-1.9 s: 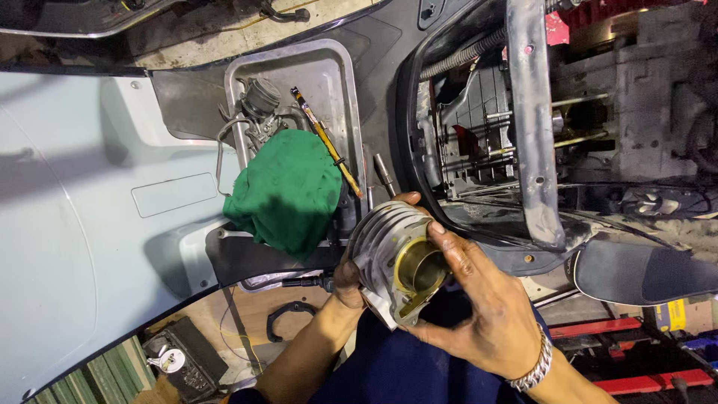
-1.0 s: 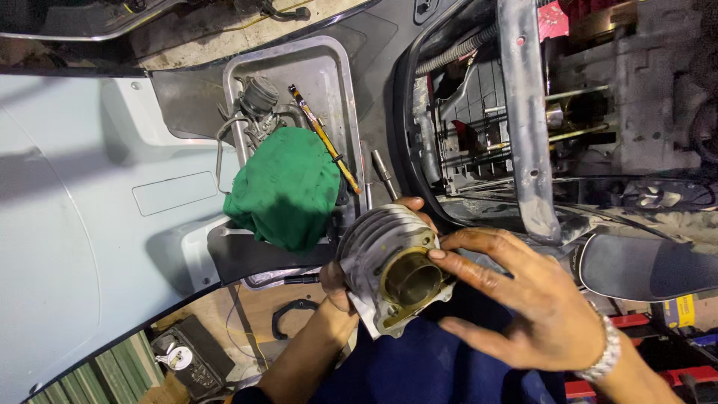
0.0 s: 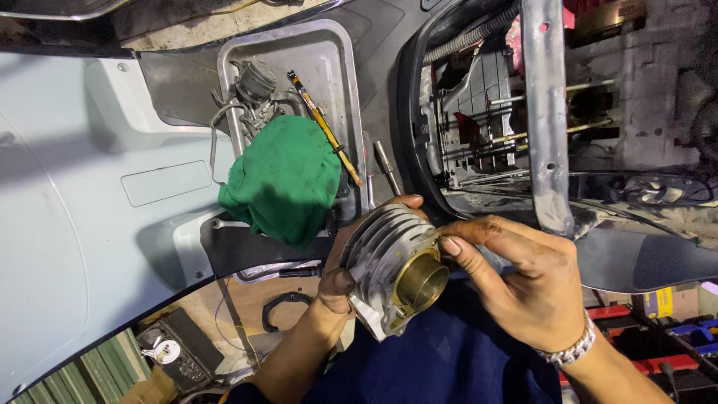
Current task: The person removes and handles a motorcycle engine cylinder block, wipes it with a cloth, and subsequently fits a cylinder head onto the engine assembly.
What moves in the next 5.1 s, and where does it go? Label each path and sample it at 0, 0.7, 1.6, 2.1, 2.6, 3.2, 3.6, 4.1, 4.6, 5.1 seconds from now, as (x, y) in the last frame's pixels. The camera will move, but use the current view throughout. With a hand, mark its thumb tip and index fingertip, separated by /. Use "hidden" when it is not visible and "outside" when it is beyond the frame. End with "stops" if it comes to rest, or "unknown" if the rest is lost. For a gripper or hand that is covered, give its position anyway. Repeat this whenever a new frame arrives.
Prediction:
finned metal engine cylinder block: (394, 269) (390, 276) (384, 275) (390, 277) (389, 276) (387, 259) (404, 240) (412, 223) (404, 231) (402, 233)
left hand: (344, 277)/(413, 200) (338, 291)/(411, 204) (339, 296)/(404, 207) (332, 285)/(407, 208) (324, 257)/(419, 216) (322, 219)/(424, 211) (344, 201)/(417, 193) (357, 207)/(389, 184) (346, 224)/(375, 193) (326, 220)/(412, 178)
right hand: (451, 241)/(450, 231) (443, 262)/(442, 248) (438, 265)/(433, 260) (443, 260)/(445, 244) (446, 253)/(446, 237) (460, 256)/(462, 234) (464, 271)/(464, 244) (472, 280)/(471, 252) (471, 283)/(470, 260) (478, 291)/(462, 230)

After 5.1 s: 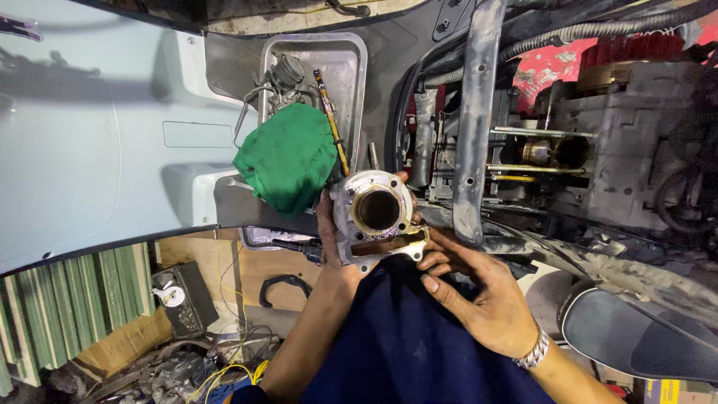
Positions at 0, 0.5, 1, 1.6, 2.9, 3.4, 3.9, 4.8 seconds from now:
finned metal engine cylinder block: (377, 219) (378, 212) (379, 201) (381, 203) (448, 160) (452, 152) (453, 154) (446, 151)
left hand: (317, 190)/(401, 177) (314, 184)/(399, 163) (320, 178)/(376, 158) (324, 172)/(408, 160) (422, 125)/(460, 132) (426, 130)/(453, 136) (453, 129)/(452, 131) (447, 135)/(440, 124)
right hand: (426, 284)/(429, 230) (425, 275)/(432, 222) (404, 287)/(396, 241) (421, 287)/(421, 238) (607, 201)/(618, 177) (563, 270)/(574, 241) (522, 323)/(515, 305) (509, 309)/(506, 295)

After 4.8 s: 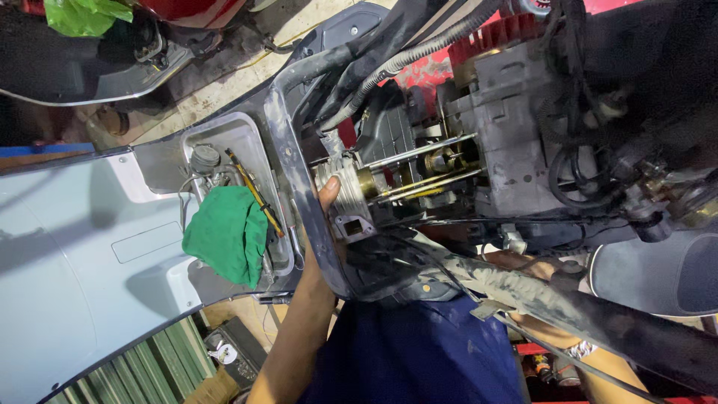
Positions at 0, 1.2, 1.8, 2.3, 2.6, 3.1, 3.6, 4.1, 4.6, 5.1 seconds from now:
finned metal engine cylinder block: (348, 195) (346, 201) (346, 208) (347, 206) (349, 207) (350, 207) (349, 205) (348, 216) (297, 280) (282, 291)
left hand: (335, 187)/(340, 168) (297, 208)/(320, 202) (296, 210)/(327, 181) (298, 211)/(330, 178) (305, 208)/(335, 184) (306, 216)/(334, 190) (313, 207)/(336, 179) (297, 226)/(324, 204) (237, 286)/(286, 233) (222, 292)/(286, 238)
right hand: (502, 297)/(499, 281) (529, 267)/(531, 242) (467, 194)/(465, 169) (466, 195)/(462, 169) (464, 197)/(461, 172) (466, 198)/(459, 171) (463, 198)/(460, 172) (471, 195)/(466, 173) (613, 255)/(605, 237) (430, 336)/(426, 319)

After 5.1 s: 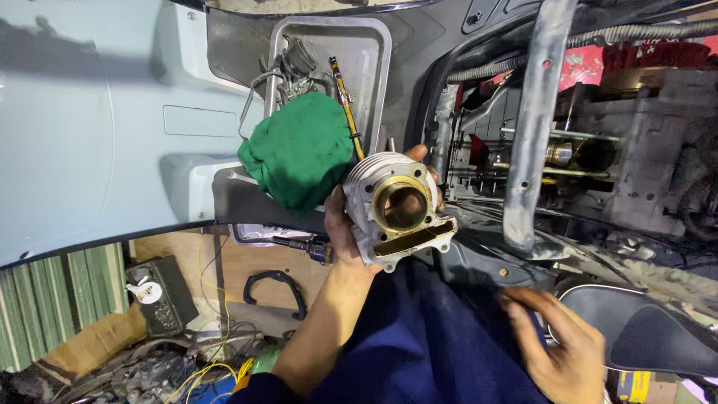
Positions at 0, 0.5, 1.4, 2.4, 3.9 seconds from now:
finned metal engine cylinder block: (397, 209) (394, 200) (398, 197) (434, 205) (416, 196)
left hand: (328, 186)/(420, 155) (332, 178)/(388, 146) (334, 170)/(421, 143) (368, 143)/(363, 132) (407, 205)/(412, 192)
right hand: (513, 309)/(513, 291) (449, 242)/(430, 216) (440, 233)/(433, 202) (466, 243)/(456, 211) (434, 243)/(456, 203)

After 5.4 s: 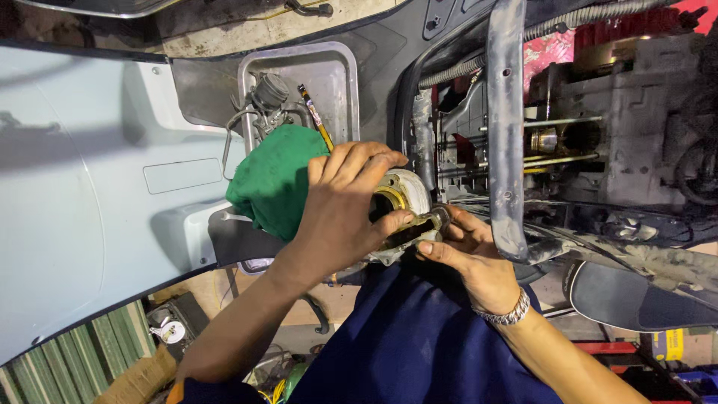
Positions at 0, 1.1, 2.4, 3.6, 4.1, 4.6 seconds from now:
finned metal engine cylinder block: (402, 211) (398, 218) (430, 139) (446, 128) (439, 132) (451, 132)
left hand: (410, 218)/(396, 163) (353, 266)/(405, 163) (417, 178)/(404, 92) (424, 139)/(424, 90) (419, 127)/(420, 103) (439, 129)/(430, 132)
right hand: (426, 249)/(429, 214) (459, 237)/(427, 203) (592, 304)/(567, 277) (653, 207)/(643, 193) (649, 197)/(638, 183) (641, 194)/(631, 180)

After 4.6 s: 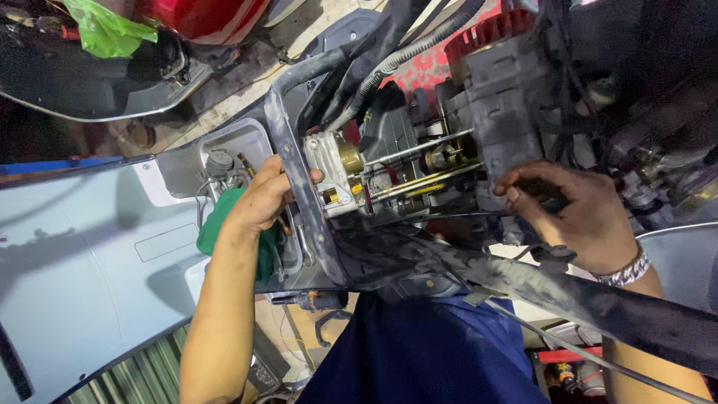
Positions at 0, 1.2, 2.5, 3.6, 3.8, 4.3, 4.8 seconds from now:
finned metal engine cylinder block: (333, 172) (348, 194) (357, 194) (377, 192) (379, 190) (392, 182) (393, 180)
left hand: (314, 175)/(319, 175) (333, 191)/(340, 183) (345, 192)/(335, 180) (367, 194)/(349, 165) (374, 193)/(349, 161) (383, 185)/(361, 153) (382, 181)/(368, 152)
right hand: (510, 195)/(506, 180) (472, 195)/(469, 179) (469, 195)/(467, 180) (465, 181)/(459, 164) (465, 180)/(460, 164) (438, 158)/(451, 155) (452, 151)/(454, 151)

